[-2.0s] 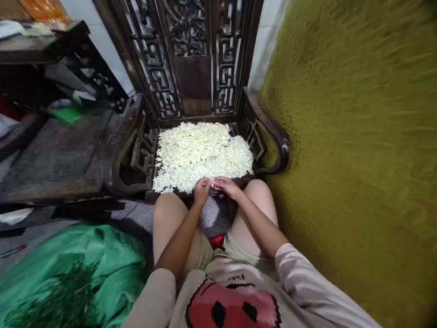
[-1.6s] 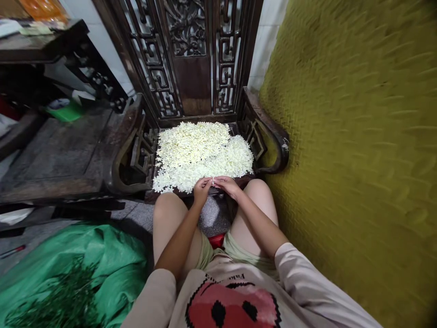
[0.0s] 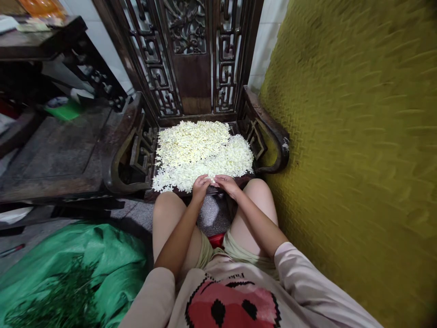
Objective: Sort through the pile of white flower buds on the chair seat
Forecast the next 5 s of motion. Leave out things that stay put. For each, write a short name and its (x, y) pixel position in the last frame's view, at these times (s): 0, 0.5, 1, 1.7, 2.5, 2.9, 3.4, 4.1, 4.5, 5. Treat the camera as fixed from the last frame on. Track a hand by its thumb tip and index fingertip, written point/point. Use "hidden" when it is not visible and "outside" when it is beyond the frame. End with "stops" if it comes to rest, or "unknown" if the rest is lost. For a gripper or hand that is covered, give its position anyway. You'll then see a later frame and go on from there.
left hand: (211, 180)/(208, 176) (195, 173)/(192, 172) (216, 183)/(214, 180) (214, 180)/(211, 180) (213, 179)/(212, 179) (211, 179)/(212, 180) (202, 176)/(202, 178) (209, 180)/(209, 181) stops

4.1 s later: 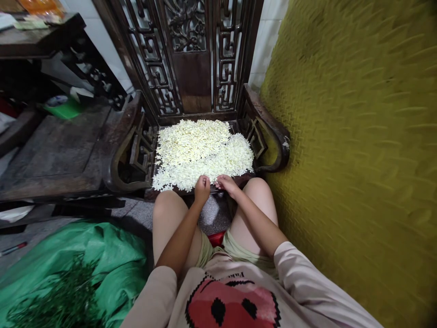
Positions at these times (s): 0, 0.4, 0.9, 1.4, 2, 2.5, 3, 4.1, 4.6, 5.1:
left hand: (209, 179)/(209, 180) (210, 179)/(209, 180) (211, 177)/(211, 180) (213, 178)/(213, 179) (215, 181)/(214, 179) (214, 180)/(212, 180) (210, 179)/(210, 179) (214, 180)/(210, 184) (215, 183)/(211, 185) (200, 175)/(198, 179)

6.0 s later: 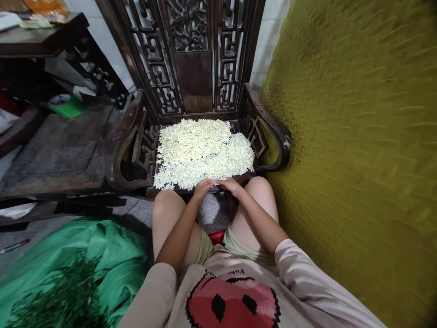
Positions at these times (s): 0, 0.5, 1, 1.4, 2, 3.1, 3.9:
left hand: (215, 182)/(215, 181) (182, 175)/(178, 175) (217, 183)/(216, 180) (214, 182)/(212, 183) (211, 179)/(208, 179) (213, 179)/(212, 177) (212, 179)/(212, 178)
right hand: (214, 181)/(221, 184) (219, 176)/(217, 180) (217, 175)/(216, 183) (215, 177)/(216, 178) stops

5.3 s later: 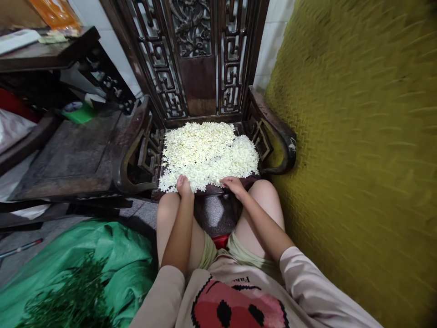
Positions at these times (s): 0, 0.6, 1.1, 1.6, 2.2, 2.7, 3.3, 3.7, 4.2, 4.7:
left hand: (185, 176)/(181, 173) (219, 183)/(218, 182) (217, 181)/(217, 182) (215, 181)/(216, 183) (215, 180)/(216, 182) (216, 181)/(216, 182) (215, 180)/(215, 182) (215, 182)/(216, 184) (214, 181)/(215, 183) (207, 179)/(208, 180)

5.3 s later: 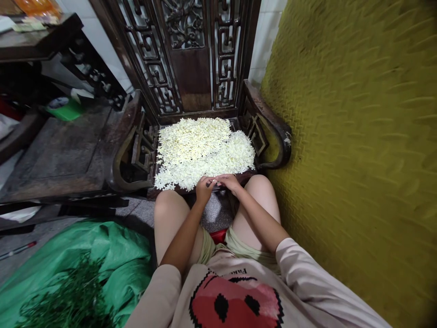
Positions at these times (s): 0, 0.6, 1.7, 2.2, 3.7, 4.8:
left hand: (217, 181)/(215, 179) (214, 179)/(213, 177) (214, 179)/(212, 178) (213, 179)/(211, 178) (214, 179)/(215, 180) (208, 175)/(207, 176)

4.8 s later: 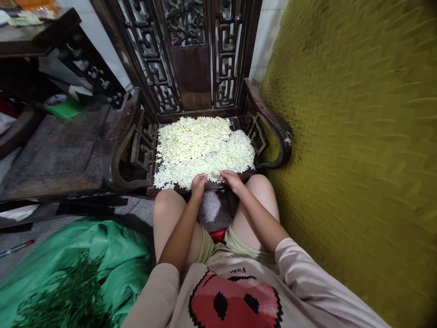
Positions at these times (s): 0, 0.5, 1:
left hand: (207, 175)/(206, 175) (203, 176)/(201, 174) (204, 180)/(198, 171)

